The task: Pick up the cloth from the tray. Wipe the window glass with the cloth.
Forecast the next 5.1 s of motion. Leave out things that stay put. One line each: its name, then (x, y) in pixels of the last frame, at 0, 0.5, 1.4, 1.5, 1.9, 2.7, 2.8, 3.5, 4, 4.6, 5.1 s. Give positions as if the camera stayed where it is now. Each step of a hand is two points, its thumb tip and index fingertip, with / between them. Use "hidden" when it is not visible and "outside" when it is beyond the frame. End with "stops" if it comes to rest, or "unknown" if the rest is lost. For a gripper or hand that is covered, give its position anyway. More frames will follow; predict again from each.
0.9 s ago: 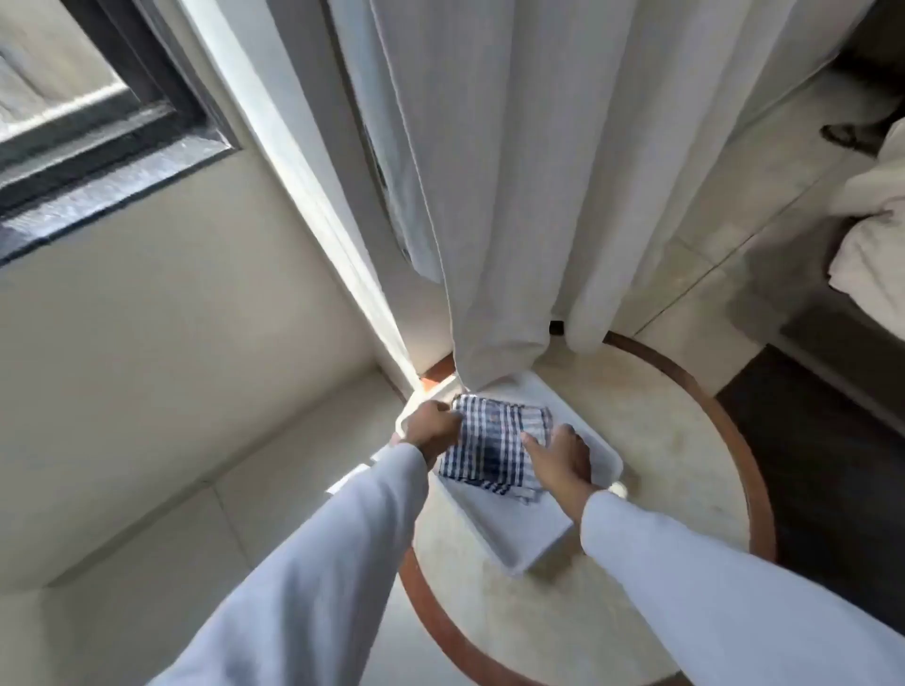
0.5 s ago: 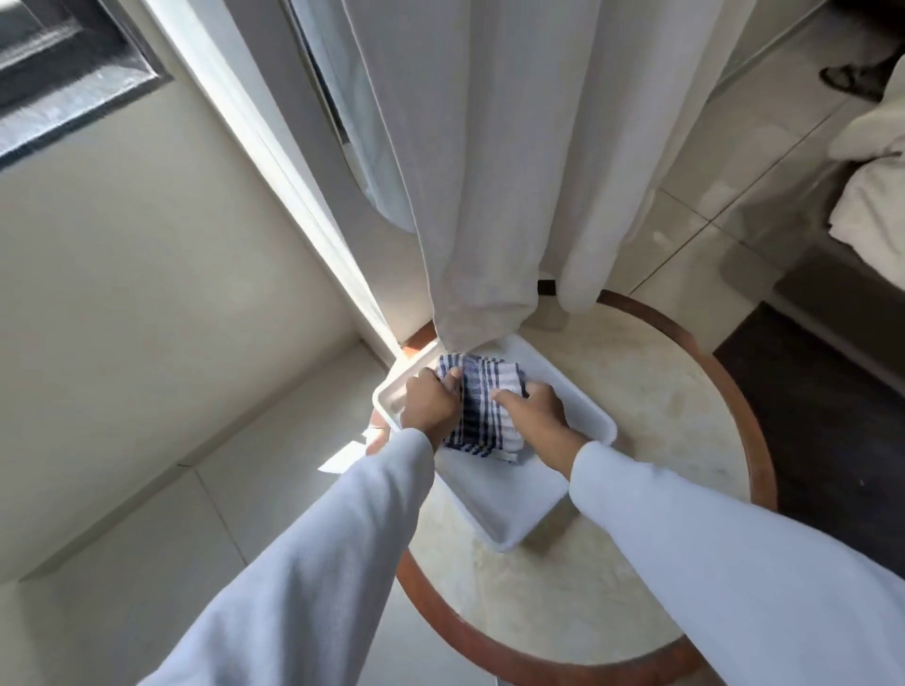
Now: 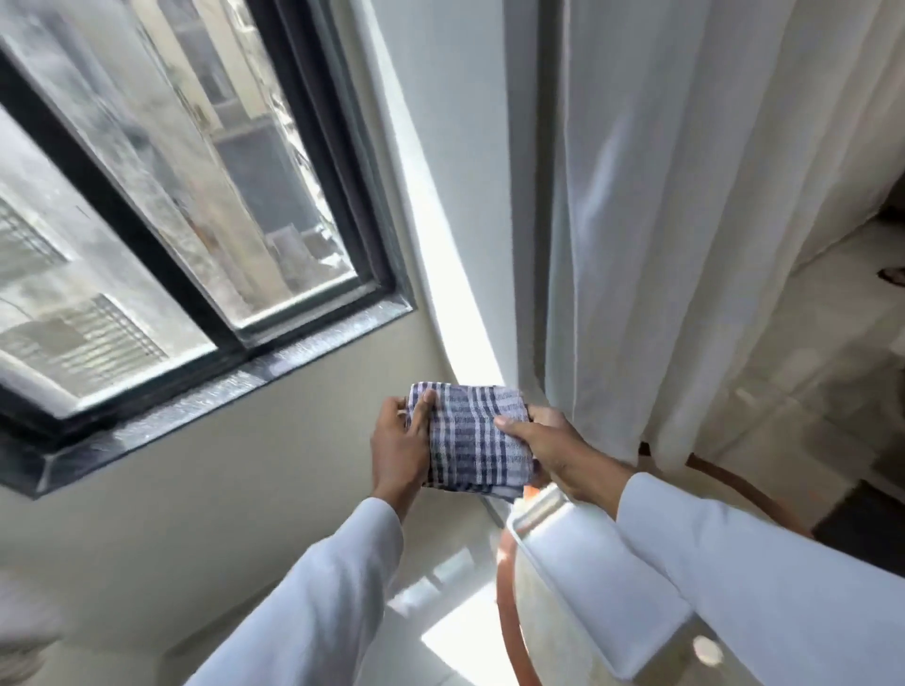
blue and white checkered cloth: (471, 438) outside outside outside outside outside outside outside outside outside outside
left hand: (426, 391)/(424, 414) outside outside outside outside outside outside outside outside outside outside
right hand: (498, 426)/(496, 428) outside outside outside outside outside outside outside outside outside outside

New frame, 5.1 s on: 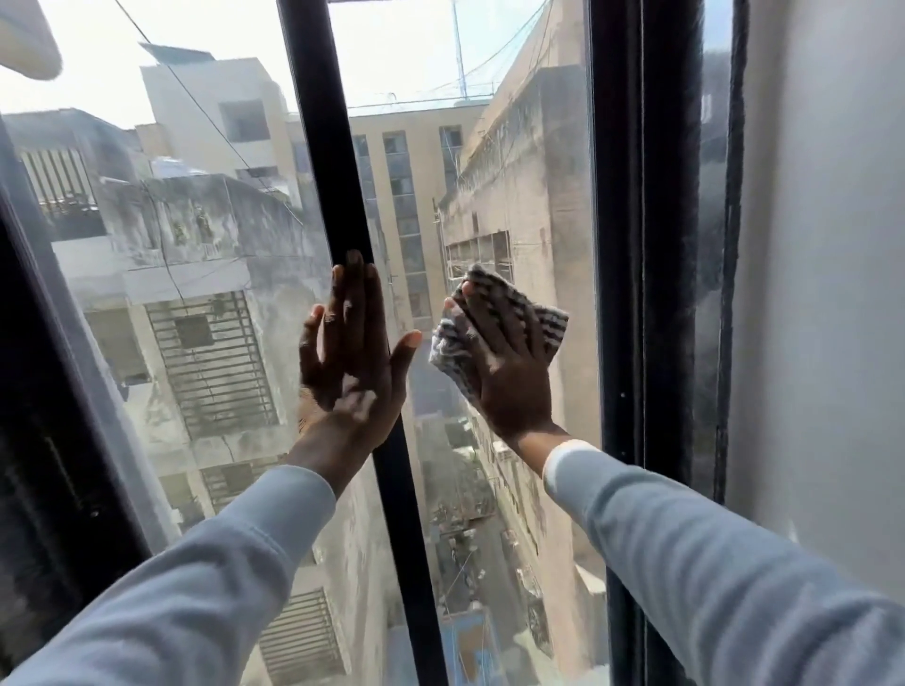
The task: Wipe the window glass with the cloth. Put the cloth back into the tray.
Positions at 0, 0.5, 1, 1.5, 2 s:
blue and white checkered cloth: (495, 331) (487, 409) outside outside outside
left hand: (406, 332)/(360, 271) (444, 347)/(468, 404) (537, 607)/(534, 613) outside outside
right hand: (463, 339)/(465, 298) (524, 358)/(461, 361) outside outside outside

